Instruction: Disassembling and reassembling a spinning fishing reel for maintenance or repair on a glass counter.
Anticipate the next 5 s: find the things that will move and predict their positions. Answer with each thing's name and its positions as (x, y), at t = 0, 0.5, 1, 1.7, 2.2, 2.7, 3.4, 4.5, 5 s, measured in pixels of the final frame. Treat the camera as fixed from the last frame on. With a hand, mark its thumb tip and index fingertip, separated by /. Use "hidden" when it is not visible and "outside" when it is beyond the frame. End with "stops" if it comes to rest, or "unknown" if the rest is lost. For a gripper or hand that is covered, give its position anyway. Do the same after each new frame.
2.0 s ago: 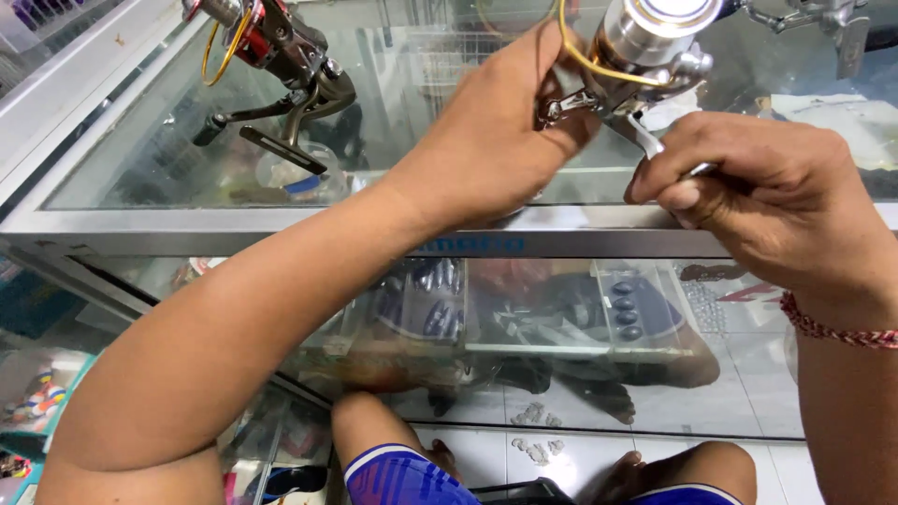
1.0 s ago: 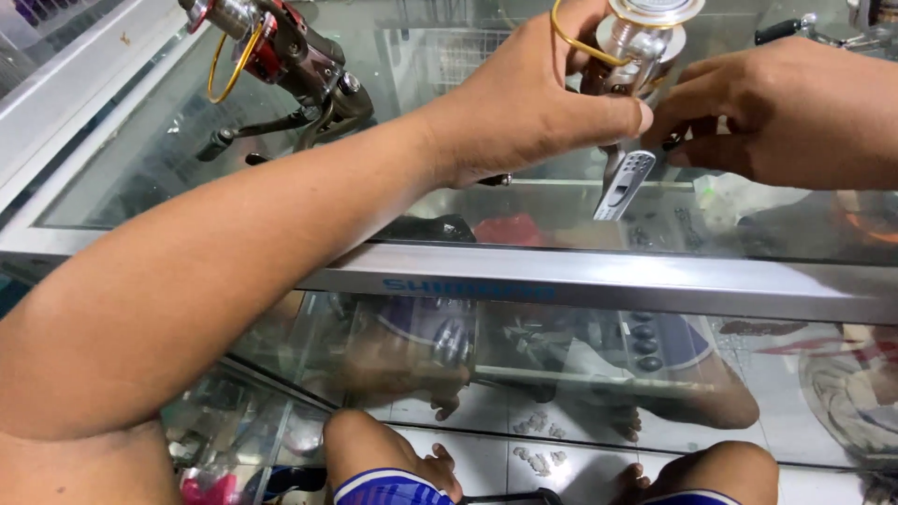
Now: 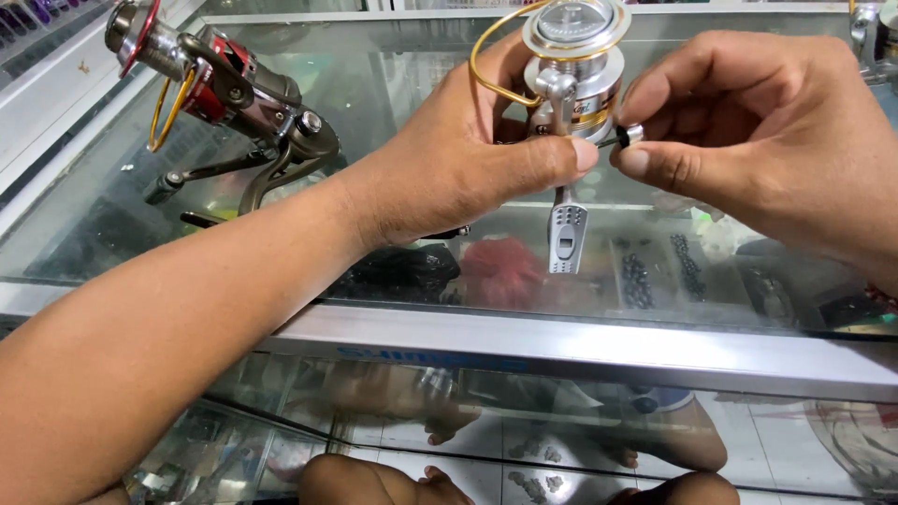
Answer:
silver spinning reel with gold bail: (568, 98) (573, 97) (571, 99) (585, 125) (574, 99) (574, 105) (581, 111) stops
small chrome handle screw cap: (629, 135) (623, 150) (612, 151) (622, 172) (616, 150) (612, 160) hidden (622, 163) (623, 161)
left hand: (590, 156)/(612, 72) (594, 153)/(610, 73) (591, 161)/(608, 38) (598, 196)/(626, 85) (596, 162)/(607, 69) (594, 174)/(611, 74) (603, 181)/(623, 68) (611, 186)/(624, 76) (605, 183)/(615, 83)
right hand: (614, 166)/(625, 123) (609, 177)/(627, 140) (605, 182)/(614, 138) (613, 196)/(605, 176) (609, 193)/(635, 124) (597, 201)/(629, 128) (618, 160)/(633, 177) (601, 193)/(586, 150) (602, 187)/(626, 174)

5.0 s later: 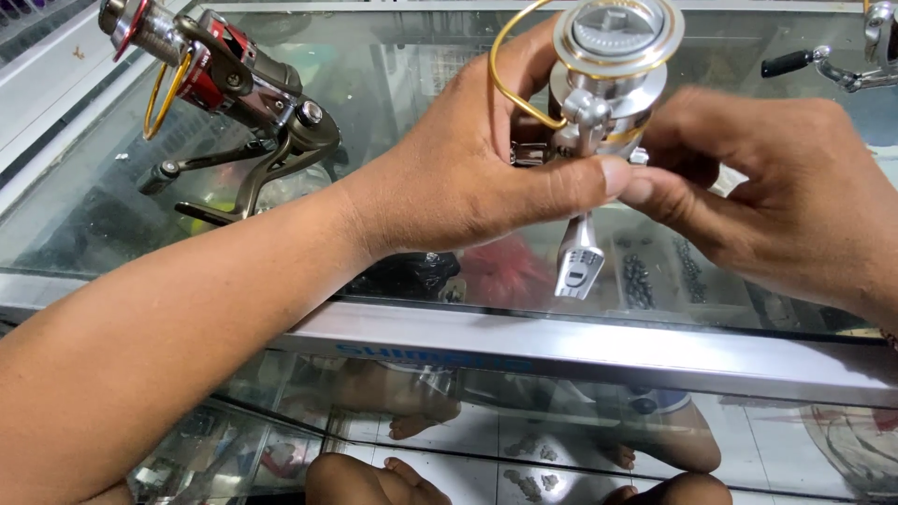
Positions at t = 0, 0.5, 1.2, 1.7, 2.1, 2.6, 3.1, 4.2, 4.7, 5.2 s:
left hand: (624, 177)/(636, 72) (630, 181)/(643, 68) (621, 165)/(629, 78) (620, 167)/(627, 82) (619, 163)/(624, 79) (623, 168)/(624, 80) (622, 173)/(625, 77) (619, 171)/(619, 72) (614, 166)/(608, 88) (613, 174)/(607, 84)
right hand: (615, 183)/(639, 171) (615, 193)/(653, 156) (674, 156)/(631, 167) (726, 105)/(634, 151) (733, 108)/(632, 170) (716, 119)/(628, 205) (723, 109)/(637, 177) (625, 192)/(668, 222) (606, 179)/(635, 145) (606, 171)/(619, 205)

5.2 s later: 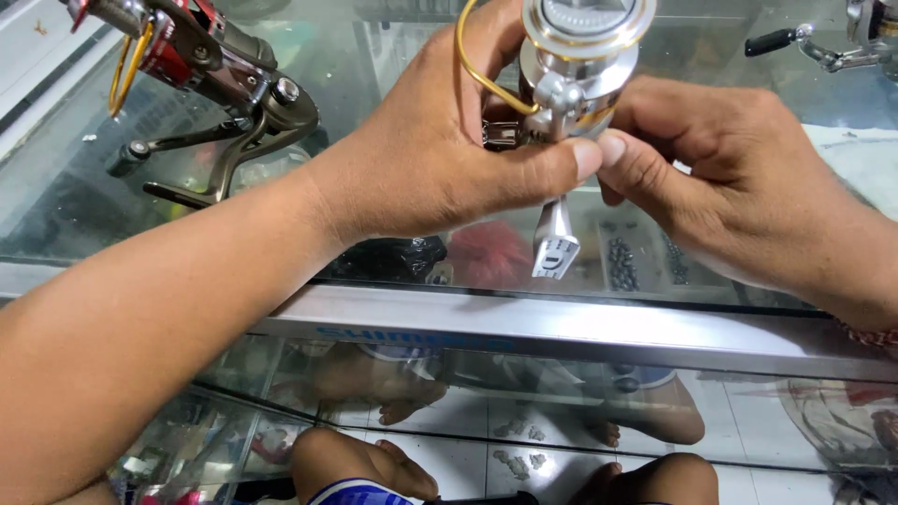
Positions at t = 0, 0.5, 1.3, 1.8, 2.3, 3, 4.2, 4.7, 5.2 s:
silver spinning reel with gold bail: (575, 81) (574, 71) (594, 79) (673, 68) outside outside (774, 395) (630, 255) (583, 254)
left hand: (598, 151)/(592, 57) (595, 144)/(592, 56) (614, 157)/outside (651, 197)/outside (578, 484)/(567, 426) (505, 358)/(495, 351) (556, 394)/(643, 350) outside/(687, 194) (671, 405)/(636, 309)
right hand: (591, 150)/(604, 185) (596, 150)/(618, 179) (635, 155)/(664, 155) (648, 408)/(595, 341) outside unknown

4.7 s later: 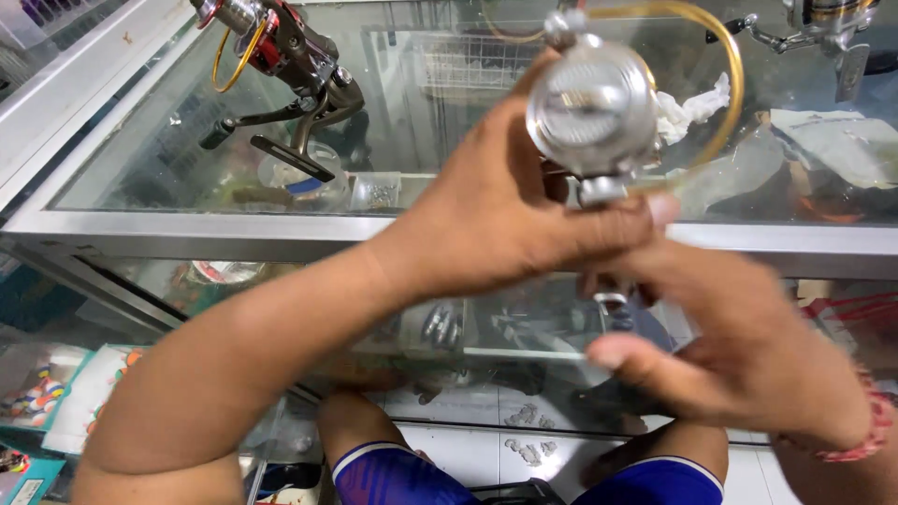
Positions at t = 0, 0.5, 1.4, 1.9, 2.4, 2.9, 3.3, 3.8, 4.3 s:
silver spinning reel with gold bail: (593, 133) (567, 145) (574, 123) (549, 101) (547, 109) (540, 91) (536, 78) (537, 73) (563, 57)
small chrome handle screw cap: hidden hidden hidden (597, 145) (598, 151) (588, 124) (587, 104) hidden hidden
left hand: (656, 234)/(634, 110) (624, 227)/(604, 185) (590, 192)/(618, 83) (572, 182)/(588, 102) (576, 190)/(592, 87) (568, 165)/(577, 73) (573, 146)/(575, 56) (569, 144)/(554, 95) (576, 134)/(581, 71)
right hand: (597, 360)/(580, 278) (623, 185)/(632, 168) (613, 180)/(635, 137) (597, 186)/(611, 131) (602, 172)/(606, 141) (696, 410)/(705, 414) (776, 345)/(820, 375) (601, 139)/(605, 112) (604, 131)/(596, 122)

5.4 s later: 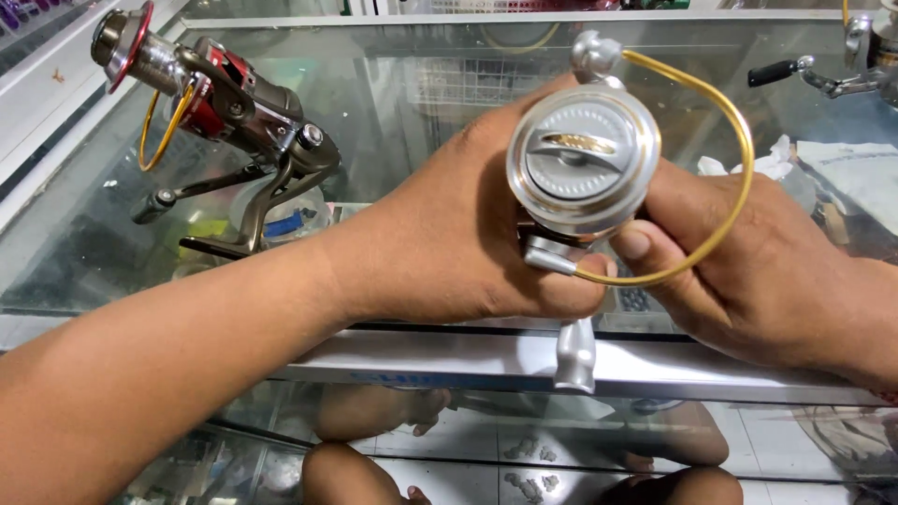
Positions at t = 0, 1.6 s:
silver spinning reel with gold bail: (582, 175) (605, 154)
left hand: (596, 274)/(633, 180) (639, 243)/(625, 130)
right hand: (629, 241)/(607, 228) (665, 346)/(631, 284)

